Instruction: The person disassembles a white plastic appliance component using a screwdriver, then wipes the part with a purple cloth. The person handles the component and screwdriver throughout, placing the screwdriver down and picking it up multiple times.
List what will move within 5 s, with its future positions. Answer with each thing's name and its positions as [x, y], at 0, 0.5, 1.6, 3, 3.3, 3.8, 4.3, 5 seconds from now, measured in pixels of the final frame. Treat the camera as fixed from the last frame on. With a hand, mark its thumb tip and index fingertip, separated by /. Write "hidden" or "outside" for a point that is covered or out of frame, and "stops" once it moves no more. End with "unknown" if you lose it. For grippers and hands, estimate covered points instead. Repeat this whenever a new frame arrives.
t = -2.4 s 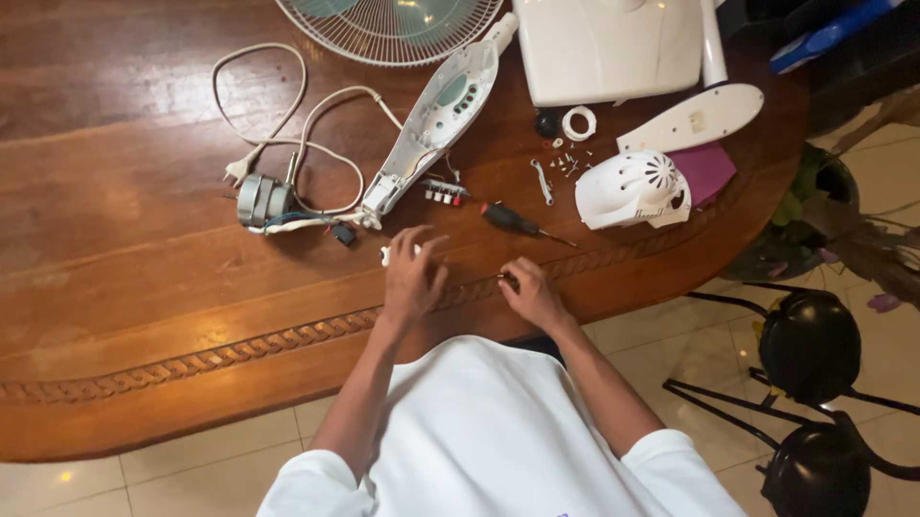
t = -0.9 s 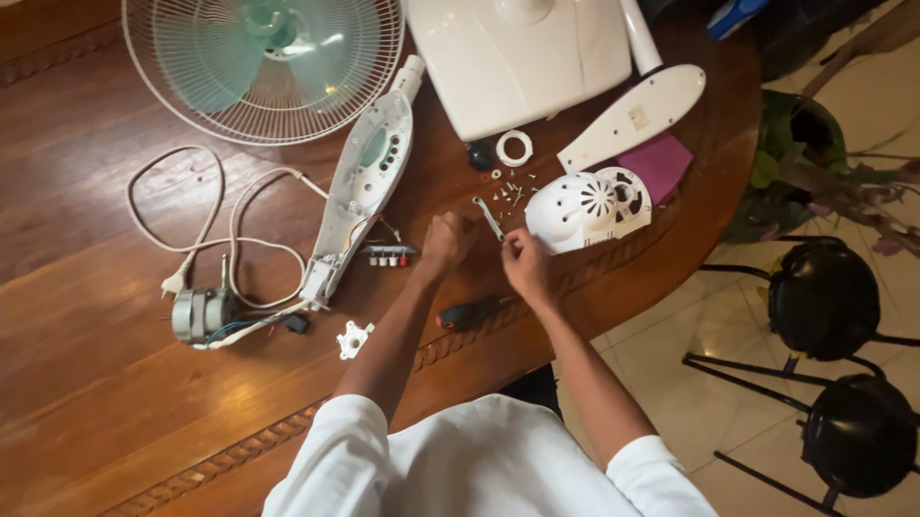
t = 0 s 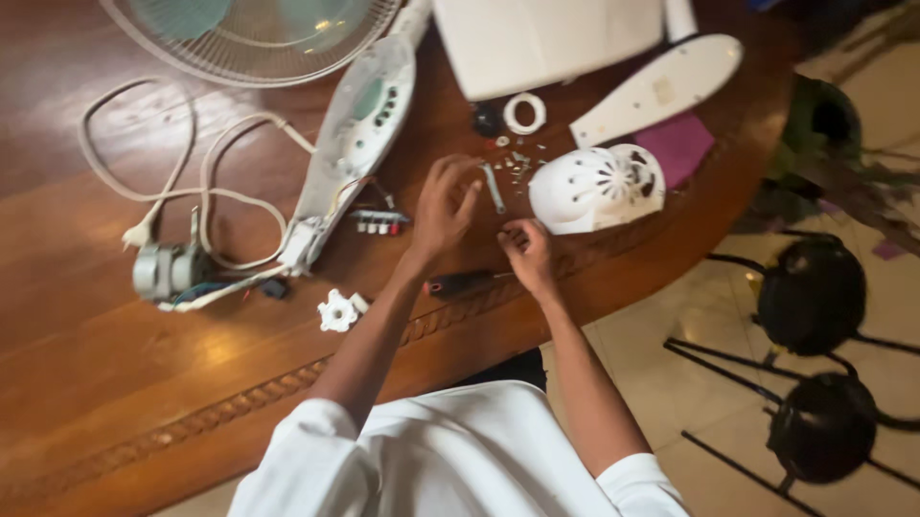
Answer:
black-handled screwdriver: [466, 281] [466, 281] [514, 329] [403, 419] [400, 425] [395, 409] [358, 419] [365, 406]
small white plastic gearbox: [339, 310] [339, 310] [325, 302] [294, 314] [284, 314] [273, 294] [237, 304] [242, 296]
small black plastic cam: hidden hidden [314, 356] [290, 365] [285, 367] [286, 348] [243, 356] [249, 343]
left hand: [473, 190]/[476, 166] [317, 339]/[293, 321] [266, 371]/[284, 329] [255, 390]/[235, 345] [253, 394]/[227, 347] [266, 367]/[212, 323] [221, 369]/[165, 332] [214, 352]/[178, 321]
right hand: [502, 237]/[507, 232] [510, 236]/[509, 234] [481, 367]/[479, 315] [405, 446]/[401, 433] [404, 447]/[398, 443] [397, 438]/[394, 436] [355, 449]/[359, 442] [363, 432]/[377, 435]

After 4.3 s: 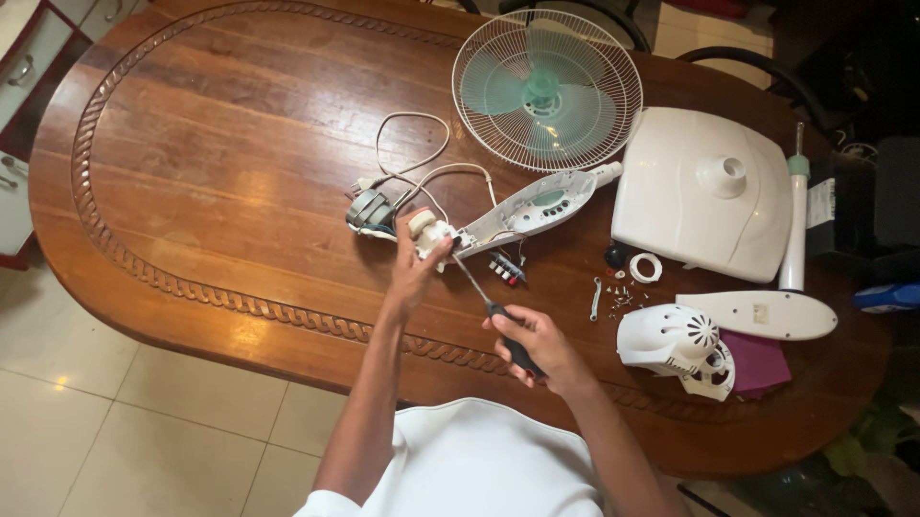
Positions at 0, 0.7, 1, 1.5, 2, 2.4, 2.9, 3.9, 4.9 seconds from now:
black-handled screwdriver: [497, 313] [498, 314] [502, 310] [505, 318] [516, 349] [518, 361] [528, 365] [536, 366] [579, 382]
small white plastic gearbox: [433, 236] [434, 235] [435, 233] [442, 237] [452, 249] [454, 259] [468, 267] [469, 271] [481, 284]
left hand: [448, 240]/[428, 210] [442, 234]/[430, 212] [446, 232]/[435, 212] [452, 238]/[440, 214] [468, 258]/[449, 221] [472, 270]/[454, 234] [485, 277]/[466, 242] [486, 280]/[467, 248] [494, 291]/[476, 261]
right hand: [497, 319]/[489, 328] [497, 321]/[496, 336] [505, 314]/[503, 328] [499, 324]/[509, 323] [497, 328]/[507, 328] [501, 330]/[498, 342] [505, 329]/[504, 335] [509, 315]/[505, 322] [506, 297]/[501, 302]

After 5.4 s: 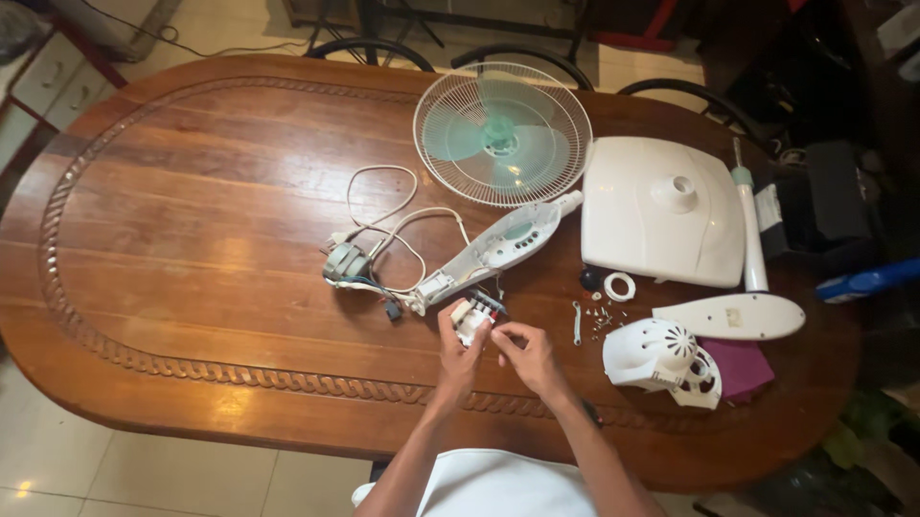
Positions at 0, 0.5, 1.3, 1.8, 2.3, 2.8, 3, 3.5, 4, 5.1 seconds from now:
black-handled screwdriver: [588, 411] [572, 413] [558, 381] [530, 354] [524, 372] [548, 370] [540, 361] [542, 346] [533, 354] [544, 375]
small white plastic gearbox: [470, 320] [465, 325] [467, 305] [464, 285] [454, 296] [469, 276] [467, 272] [461, 261] [435, 267] [440, 273]
small black plastic cam: hidden [486, 330] [485, 309] [478, 289] [467, 305] [471, 270] [466, 272] [463, 260] [446, 271] hidden
left hand: [482, 324]/[463, 304] [477, 318]/[460, 312] [479, 298]/[465, 294] [486, 293]/[459, 274] [461, 293]/[451, 279] [465, 268]/[472, 252] [480, 278]/[469, 259] [477, 266]/[475, 245] [455, 287]/[455, 258] [463, 291]/[458, 266]
right hand: [495, 335]/[490, 338] [552, 325]/[546, 330] [592, 311]/[573, 323] [537, 302]/[527, 290] [513, 310]/[511, 303] [520, 304]/[510, 314] [513, 295]/[503, 306] [495, 279]/[487, 293] [478, 287]/[466, 301] [476, 295]/[472, 300]

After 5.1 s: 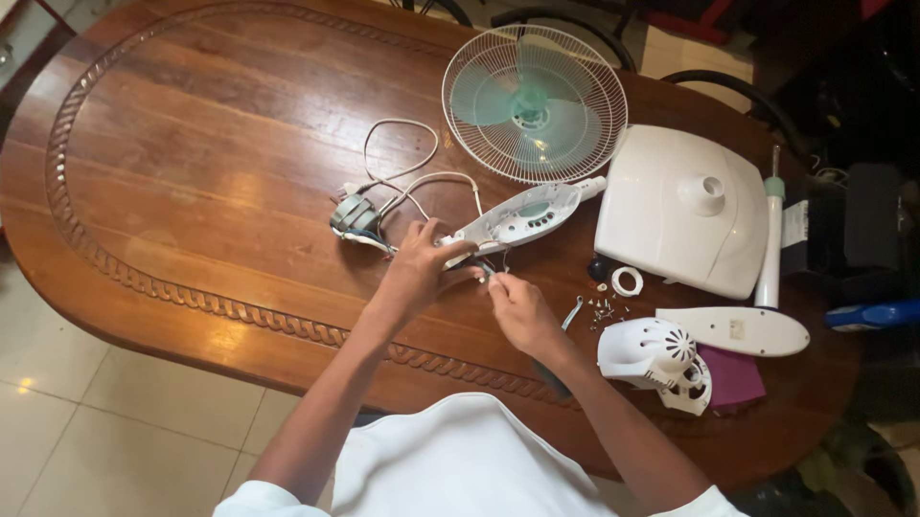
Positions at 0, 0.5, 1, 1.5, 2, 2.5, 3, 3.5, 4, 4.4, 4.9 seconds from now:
black-handled screwdriver: [546, 373] [540, 360] [547, 357] [549, 354] [547, 356] [564, 360] [573, 361] [583, 362] [592, 362] [588, 377] [573, 371]
small white plastic gearbox: [454, 251] [451, 255] [453, 256] [449, 258] [453, 258] [455, 268] [453, 279] [451, 283] [451, 286] [451, 291] [444, 298]
left hand: [476, 274]/[475, 247] [475, 277]/[472, 249] [475, 280]/[475, 250] [471, 279]/[473, 250] [465, 286]/[475, 253] [467, 294]/[482, 267] [470, 300]/[478, 276] [470, 302]/[476, 279] [470, 308]/[477, 276] [469, 310]/[474, 280] [467, 314]/[466, 292]
right hand: [489, 280]/[484, 283] [488, 284]/[477, 297] [487, 287]/[486, 297] [484, 291]/[486, 297] [489, 295]/[494, 297] [493, 294]/[492, 296] [489, 300]/[490, 297] [487, 300]/[488, 295] [484, 295]/[483, 282] [476, 298]/[477, 287] [471, 305]/[474, 294]

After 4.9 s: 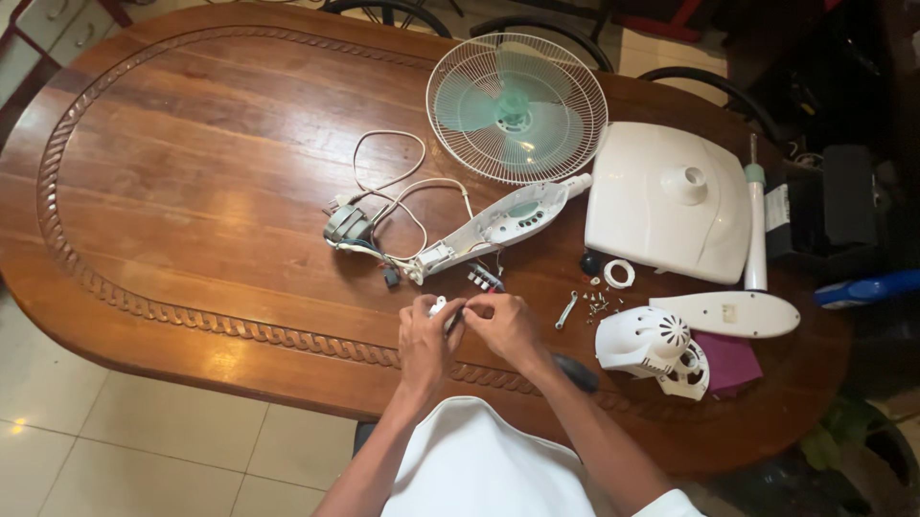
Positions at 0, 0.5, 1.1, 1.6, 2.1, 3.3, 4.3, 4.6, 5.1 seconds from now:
black-handled screwdriver: [571, 371] [568, 375] [566, 378] [555, 384] [542, 374] [529, 339] stops
small white plastic gearbox: [440, 307] [453, 324] [484, 332] [491, 335] [479, 344] [490, 319] [470, 305] [484, 304] [527, 305]
small black plastic cam: hidden [452, 320] [474, 326] [477, 331] hidden [550, 317] [520, 283] stops
small cream gear: hidden hidden hidden hidden hidden hidden [460, 299] [462, 314] [465, 334]
left hand: [463, 321]/[461, 299] [464, 322]/[456, 311] [488, 326]/[480, 321] [489, 329]/[491, 327] [472, 320]/[480, 340] [487, 318]/[492, 311] [471, 305]/[469, 294] [452, 297]/[477, 292] [469, 332]/[471, 322]
right hand: [466, 312]/[468, 302] [479, 316]/[483, 313] [580, 304]/[586, 310] [563, 301]/[571, 303] [514, 308]/[519, 286] [542, 317]/[547, 310] [480, 323]/[477, 287] [488, 330]/[474, 291] [523, 324]/[528, 289]

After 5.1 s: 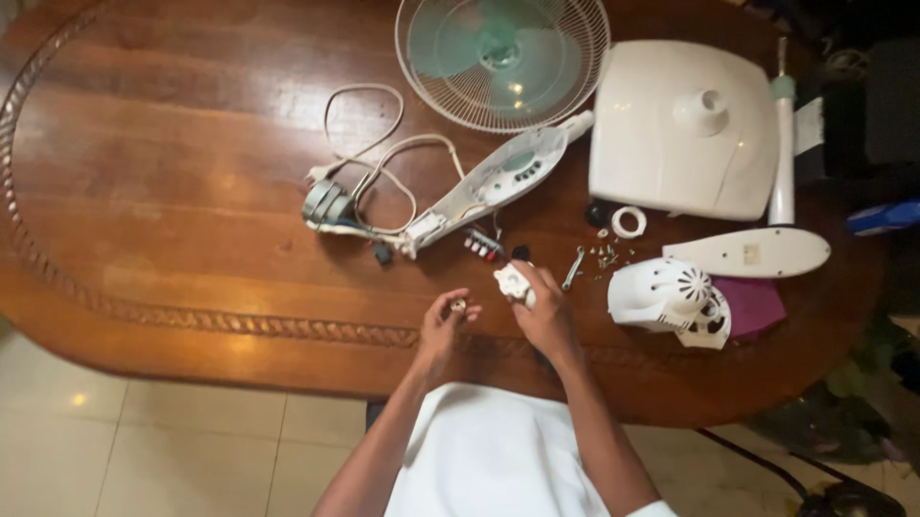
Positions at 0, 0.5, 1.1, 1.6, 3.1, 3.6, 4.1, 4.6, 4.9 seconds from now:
small white plastic gearbox: [515, 283] [545, 304] [505, 303] [428, 284] [432, 268] stops
small cream gear: [459, 304] [510, 265] [528, 240] stops
grey metal fan motor: [329, 204] [329, 204] [329, 204] [329, 204] [330, 181] [307, 196] [299, 187] [287, 198] [291, 202]
long white fan control housing: [502, 175] [502, 175] [502, 175] [502, 175] [502, 175] [506, 161] [517, 170] outside outside
left hand: [461, 303]/[463, 291] [511, 271]/[509, 258] [424, 296]/[410, 288] [359, 332]/[346, 328] [360, 184]/[356, 170] [321, 188]/[321, 174] [317, 204]/[300, 166] [301, 194]/[281, 181] [301, 209]/[270, 190]
right hand: [515, 298]/[516, 260] [534, 312]/[550, 286] [496, 308]/[504, 288] [438, 298]/[416, 274] [384, 300]/[386, 292] [417, 176]/[492, 182] [446, 175]/[484, 178] [366, 74]/[404, 41] [292, 49]/outside

